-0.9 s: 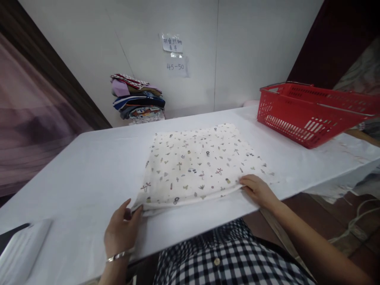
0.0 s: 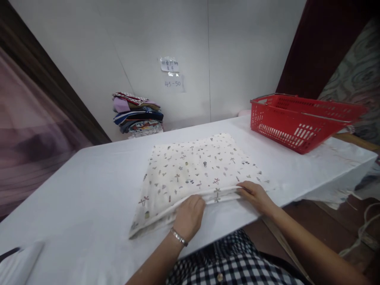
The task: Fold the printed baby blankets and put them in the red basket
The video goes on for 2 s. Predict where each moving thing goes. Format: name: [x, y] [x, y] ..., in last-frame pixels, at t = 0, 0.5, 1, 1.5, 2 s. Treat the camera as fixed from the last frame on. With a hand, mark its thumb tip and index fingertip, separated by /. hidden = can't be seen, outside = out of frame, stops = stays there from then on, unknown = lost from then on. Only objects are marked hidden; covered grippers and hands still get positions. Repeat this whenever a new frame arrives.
left hand: [202, 208]/[204, 211] [199, 209]/[203, 211] [199, 213]/[205, 215] [198, 204]/[202, 204] [184, 225]/[194, 218]
right hand: [239, 189]/[236, 189] [236, 206]/[227, 195] [241, 203]/[231, 202] [238, 197]/[226, 190] [249, 198]/[237, 194]

